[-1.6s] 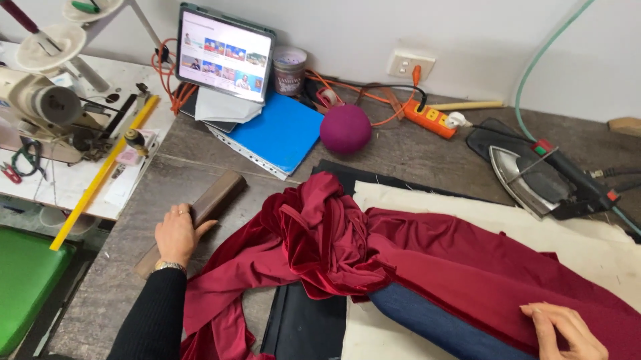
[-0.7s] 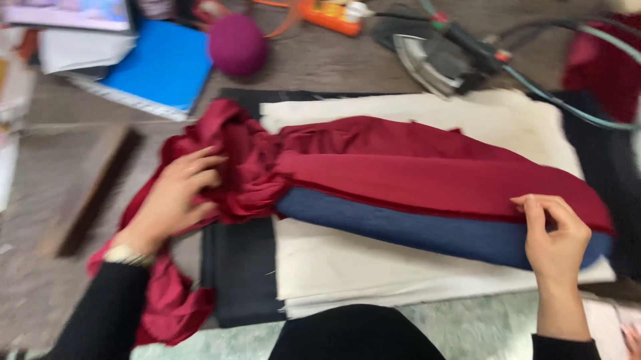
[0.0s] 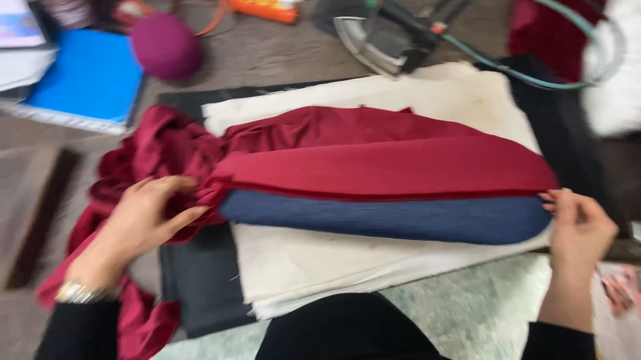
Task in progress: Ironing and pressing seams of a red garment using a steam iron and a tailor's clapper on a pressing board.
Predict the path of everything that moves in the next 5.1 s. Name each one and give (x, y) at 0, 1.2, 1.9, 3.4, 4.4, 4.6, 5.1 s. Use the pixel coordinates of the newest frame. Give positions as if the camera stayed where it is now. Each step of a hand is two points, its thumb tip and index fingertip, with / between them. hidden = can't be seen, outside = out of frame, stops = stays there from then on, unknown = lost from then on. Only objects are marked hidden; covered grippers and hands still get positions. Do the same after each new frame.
red velvet garment: (301, 165) (236, 191) (236, 197) (180, 154) (242, 187) (252, 186) (265, 184)
left hand: (203, 214)/(196, 187) (268, 288)/(251, 268) (267, 269)/(207, 226) (99, 156)/(113, 116) (268, 275)/(259, 227) (322, 268)/(304, 273) (218, 152)/(232, 165)
right hand: (566, 190)/(554, 196) (289, 243)/(286, 256) (353, 208)/(344, 193) (325, 135)/(316, 114) (409, 159)/(399, 150) (400, 172)/(390, 166) (335, 123)/(340, 135)

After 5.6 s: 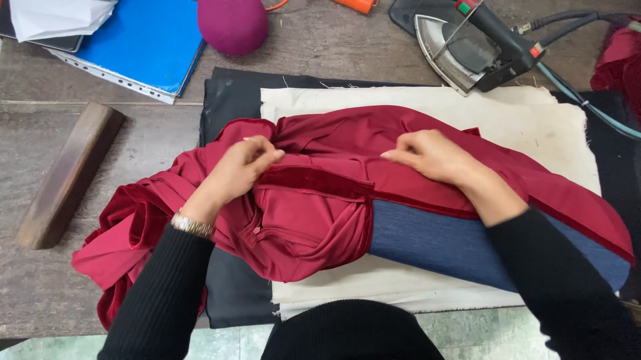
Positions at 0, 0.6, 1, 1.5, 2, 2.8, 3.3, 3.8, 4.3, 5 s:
red velvet garment: (325, 185) (327, 198) (316, 199) (324, 253) (311, 220) (352, 247) (369, 251) (372, 240) (386, 233) (394, 231)
left hand: (281, 154)/(280, 159) (308, 249)/(266, 226) (272, 271)/(272, 262) (355, 347)/(335, 354) (240, 219)/(227, 210) (226, 318)/(219, 301) outside/(533, 354) (254, 166)/(256, 155) (298, 157)/(293, 173) (268, 156)/(255, 151)
right hand: (385, 158)/(399, 161) (449, 178)/(455, 180) (362, 298)/(357, 298) (379, 340)/(373, 356) (293, 291)/(291, 271) (494, 215)/(466, 237) (537, 221)/(510, 185) (514, 250)/(513, 248) (534, 226)/(547, 225) (552, 225)/(555, 211)

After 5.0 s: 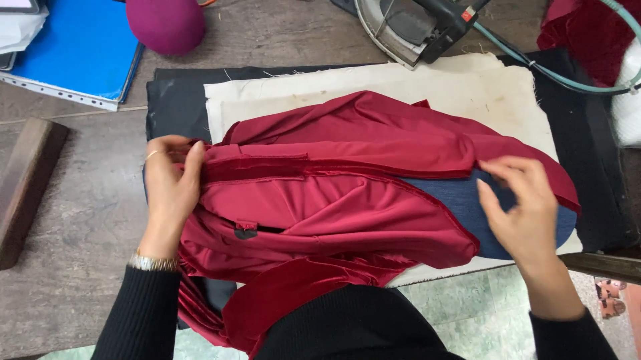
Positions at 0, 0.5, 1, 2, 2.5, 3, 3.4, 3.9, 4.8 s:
red velvet garment: (330, 205) (329, 206) (334, 214) (339, 204) (338, 196) (311, 191) (329, 195) (323, 198) (324, 197)
left hand: (197, 145)/(186, 142) (232, 221)/(201, 203) (205, 227)/(200, 225) (305, 286)/(296, 276) (348, 260)/(347, 249) (395, 207)/(404, 173) (431, 213)/(426, 219) (442, 198)/(432, 193) (411, 222)/(424, 203)
right hand: (483, 180)/(483, 166) (467, 222)/(471, 217) (486, 194)/(481, 197) (459, 190)/(468, 192) (472, 177)/(477, 170) (482, 205)/(483, 213) (460, 179)/(456, 161) (465, 202)/(452, 196) (453, 166)/(461, 170)

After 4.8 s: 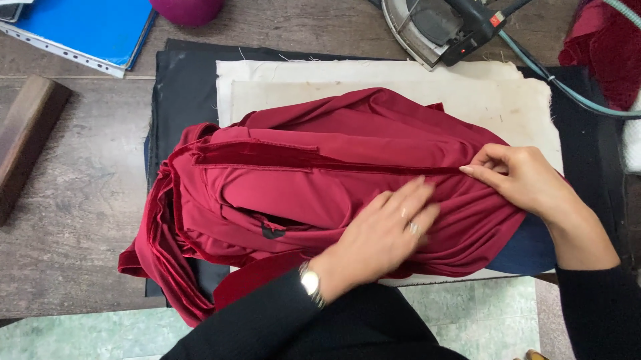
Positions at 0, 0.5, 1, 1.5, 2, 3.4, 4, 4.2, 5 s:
red velvet garment: (330, 190) (334, 197) (336, 199) (336, 200) (334, 204) (334, 199) (335, 196) stops
left hand: (419, 225)/(435, 207) (374, 243)/(381, 242) (400, 265)/(406, 274) (391, 283)/(408, 275) (213, 206)/(203, 186) (266, 203)/(272, 208) (382, 255)/(378, 224) (372, 243)/(378, 237) (427, 190)/(435, 183)
right hand: (465, 172)/(472, 177) (462, 178)/(475, 183) (463, 179)/(483, 183) (465, 185)/(495, 185) (465, 192)/(488, 185) (465, 193)/(497, 177) (471, 185)/(500, 186) (467, 186)/(498, 187) (531, 181)/(532, 183)

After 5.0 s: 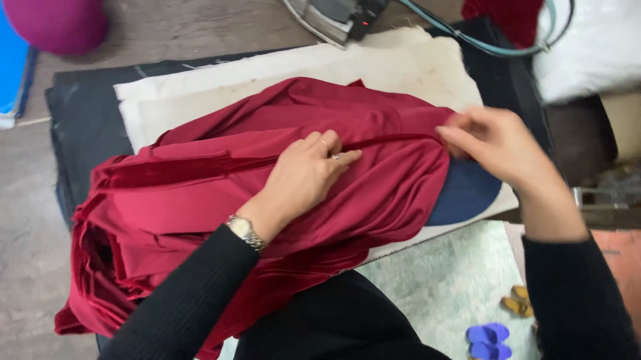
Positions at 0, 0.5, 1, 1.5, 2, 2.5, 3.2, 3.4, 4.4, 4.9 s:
red velvet garment: (265, 195) (280, 224) (326, 211) (334, 187) (332, 187) (293, 177) (295, 187) (294, 190) (294, 192) (300, 194)
left hand: (346, 166)/(353, 158) (344, 168)/(354, 155) (343, 166)/(358, 151) (351, 155)/(348, 136) (351, 156)/(349, 136) (363, 191)/(375, 170) (201, 158)/(201, 149) (253, 194)/(240, 187) (269, 265)/(266, 262) (281, 161)/(276, 166)
right hand: (441, 134)/(444, 136) (392, 236)/(382, 243) (519, 164)/(535, 197) (476, 153)/(465, 143) (534, 159)/(519, 152) (408, 145)/(399, 136) (384, 143)/(383, 138) (386, 145)/(387, 146) (377, 131)/(391, 138) (387, 145)/(384, 141)

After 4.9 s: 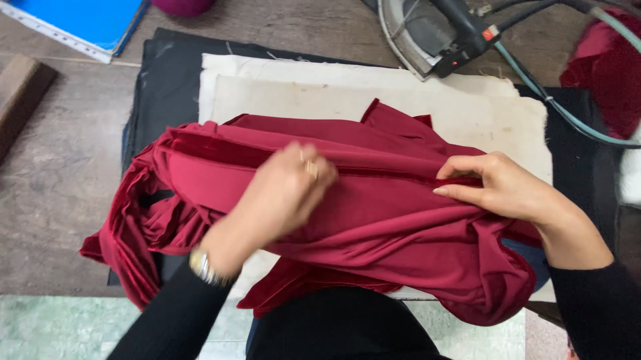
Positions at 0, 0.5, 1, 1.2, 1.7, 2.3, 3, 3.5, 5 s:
red velvet garment: (335, 210) (336, 201) (346, 203) (315, 191) (328, 206) (329, 208) (334, 207) (325, 212) (323, 213)
left hand: (332, 176)/(324, 179) (357, 139)/(349, 143) (352, 154)/(364, 146) (384, 237)/(389, 192) (379, 280)/(399, 260) (370, 284)/(370, 257) (298, 244)/(309, 231) (221, 213)/(196, 200) (178, 198)/(167, 181)
right hand: (440, 193)/(438, 188) (450, 191)/(448, 183) (450, 182)/(460, 182) (459, 176)/(461, 178) (458, 180)/(471, 178) (524, 208)/(521, 202) (526, 189)/(520, 170) (363, 192)/(351, 151) (387, 178)/(374, 146)

